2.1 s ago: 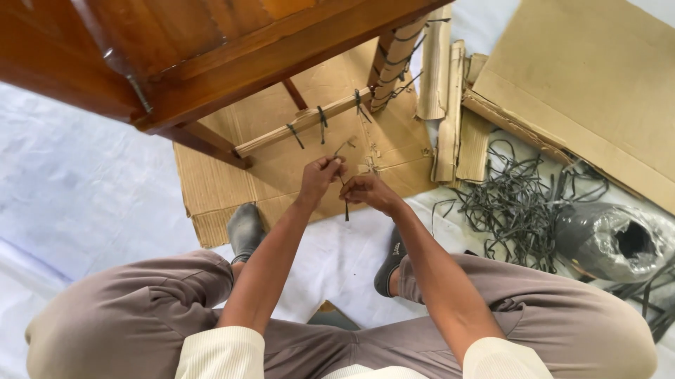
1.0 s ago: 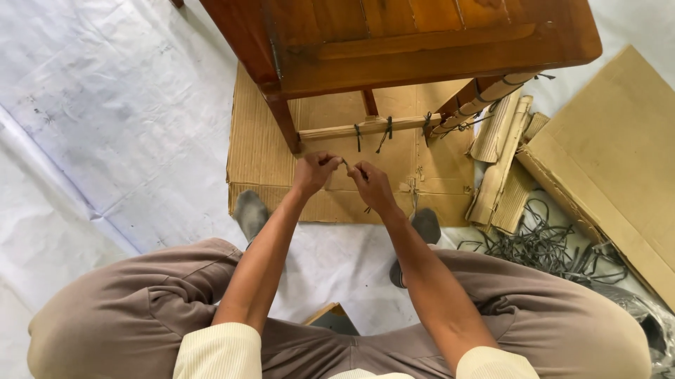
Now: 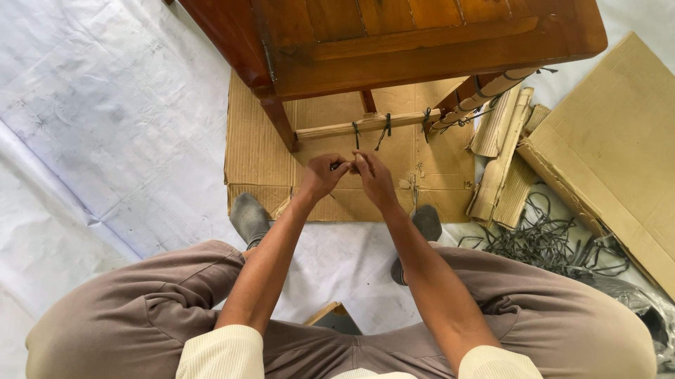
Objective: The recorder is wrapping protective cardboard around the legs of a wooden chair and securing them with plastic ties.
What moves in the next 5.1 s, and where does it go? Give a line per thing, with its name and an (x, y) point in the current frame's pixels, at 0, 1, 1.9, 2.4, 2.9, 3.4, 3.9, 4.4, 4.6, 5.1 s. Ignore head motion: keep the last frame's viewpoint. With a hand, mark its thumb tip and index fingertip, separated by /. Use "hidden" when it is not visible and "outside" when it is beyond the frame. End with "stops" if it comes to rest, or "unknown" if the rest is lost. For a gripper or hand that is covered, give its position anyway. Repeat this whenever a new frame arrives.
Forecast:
black plastic tie: (351, 161) (356, 170) (335, 149) (330, 143) (325, 139) (323, 134) stops
left hand: (350, 165)/(347, 165) (321, 144)/(319, 128) (330, 130)/(328, 127) (330, 119)/(326, 115) (320, 141)/(314, 124) (318, 138)/(320, 129) (317, 141)/(322, 132) (315, 138)/(318, 128) (319, 135)/(319, 127) (321, 138)/(320, 122)
right hand: (360, 157)/(354, 151) (369, 174)/(370, 182) (333, 145)/(330, 142) (332, 149)/(330, 148) (328, 148)/(329, 148) (330, 134)/(327, 137) (326, 114)/(325, 123) (344, 115)/(329, 126) (345, 133)/(337, 141) (326, 148)/(331, 122)

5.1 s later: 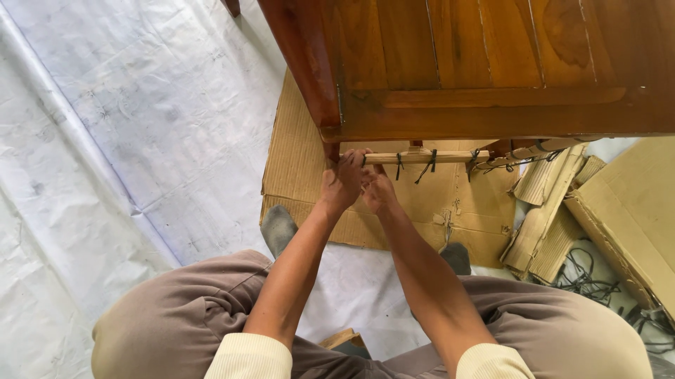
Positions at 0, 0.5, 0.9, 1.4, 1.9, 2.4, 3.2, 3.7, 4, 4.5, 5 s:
left hand: (362, 170)/(365, 154) (359, 165)/(362, 154) (360, 166)/(361, 152) (361, 163)/(362, 157) (363, 163)/(364, 155) (360, 168)/(359, 164) (364, 172)/(359, 171) (364, 178)/(362, 173) (359, 179)/(359, 178) (364, 170)/(364, 161) (364, 165)/(371, 149)
right hand: (362, 177)/(370, 151) (361, 166)/(359, 159) (364, 164)/(365, 162) (367, 165)/(375, 143) (367, 170)/(374, 142) (366, 172)/(362, 178) (378, 167)/(373, 169) (371, 165)/(370, 168) (374, 165)/(372, 168) (370, 167)/(365, 164) (375, 166)/(373, 165)

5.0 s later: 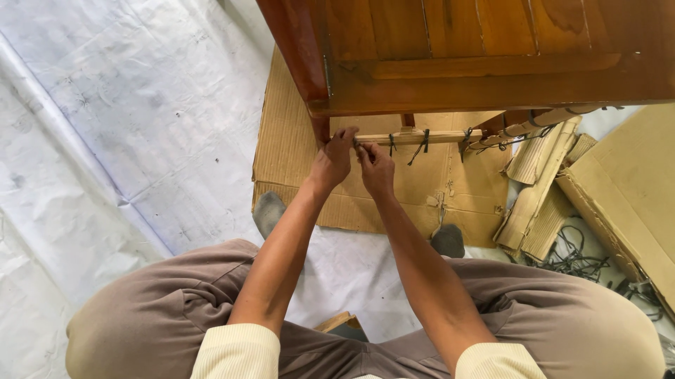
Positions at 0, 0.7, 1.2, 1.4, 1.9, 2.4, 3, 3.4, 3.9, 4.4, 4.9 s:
left hand: (348, 146)/(355, 130) (351, 142)/(352, 138) (350, 140)/(352, 136) (350, 141)/(351, 135) (350, 148)/(347, 140) (350, 140)/(348, 140) (352, 148)/(342, 144) (352, 143)/(350, 141) (351, 138)/(347, 134) stops

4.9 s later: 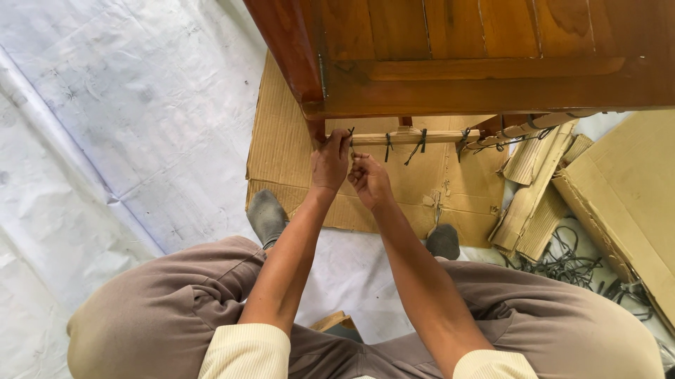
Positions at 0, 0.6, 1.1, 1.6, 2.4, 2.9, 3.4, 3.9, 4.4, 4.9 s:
black plastic tie: (351, 141) (349, 146) (352, 149) (351, 149) (349, 151) (353, 148) (354, 148) (350, 150) (350, 152) (354, 159)
left hand: (349, 137)/(345, 135) (349, 143)/(349, 137) (349, 147)/(347, 143) (350, 148)/(348, 144) (348, 146)/(348, 142) (349, 145)/(346, 140) (349, 151)/(350, 146) (347, 147)/(346, 142) stops
right hand: (356, 159)/(355, 155) (353, 145)/(355, 141) (355, 147)/(356, 145) (358, 144)/(360, 144) (355, 151)/(355, 146) (355, 150)/(354, 147) (355, 153)/(356, 149) (353, 153)/(355, 150) (354, 161)/(357, 162) (352, 176)/(355, 176)

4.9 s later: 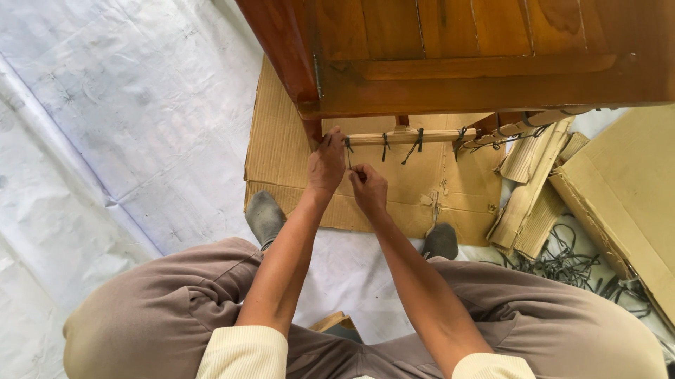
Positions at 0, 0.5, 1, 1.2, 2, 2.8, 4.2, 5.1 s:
black plastic tie: (348, 146) (412, 146) stops
wooden chair: (428, 60) (428, 60) (428, 60) (446, 51) (461, 44) (464, 36) (443, 57) (443, 57)
wide corrugated cardboard piece: (523, 156) (523, 156) (523, 156) (523, 156) (523, 156) (523, 156) (537, 122) (487, 178)
folded corrugated cardboard strip: hidden hidden hidden hidden hidden hidden (550, 134) (496, 189)
flat creased cardboard sheet: (392, 171) (392, 171) (392, 171) (392, 171) (408, 146) (425, 126) (355, 133) (355, 133)
left hand: (341, 143)/(340, 135) (339, 159)/(353, 140) (379, 122)/(378, 118) (324, 86)/(276, 56) (346, 78)/(333, 34) (412, 94)/(419, 58) (401, 237)/(399, 207) (390, 227)/(389, 216)
right hand: (350, 172)/(353, 172) (362, 176)/(364, 176) (528, 111)/(539, 105) (558, 97)/(602, 108) (571, 49)/(635, 48) (657, 1)/outside (512, 176)/(515, 174) (449, 236)/(451, 242)

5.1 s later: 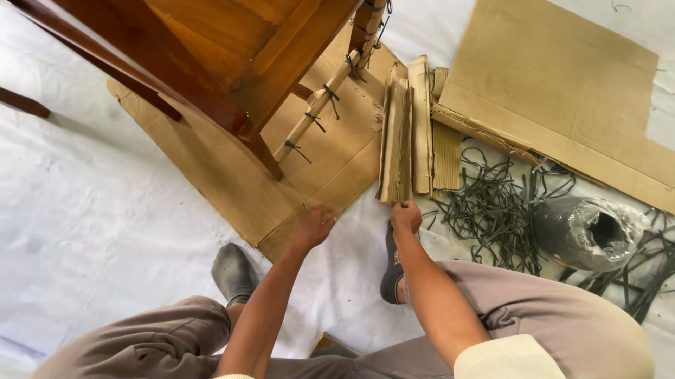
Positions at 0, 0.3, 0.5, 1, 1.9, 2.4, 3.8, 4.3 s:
wide corrugated cardboard piece: (394, 137) (382, 130) (367, 129) (342, 151) (258, 153) (259, 145) (266, 155) (267, 163)
folded corrugated cardboard strip: (406, 142) (405, 133) (382, 170) stops
left hand: (336, 219)/(331, 211) (335, 201)/(334, 189) (338, 182)/(323, 149) (325, 172)/(328, 158) (248, 157)/(242, 140) (263, 158)/(245, 132) (272, 172)/(239, 160) (293, 188)/(292, 199)
right hand: (394, 201)/(400, 205) (395, 172)/(396, 177) (385, 149)/(384, 157) (377, 137)/(378, 152) (274, 158)/(277, 132) (275, 161)/(277, 134) (274, 170)/(288, 143) (289, 168)/(299, 148)

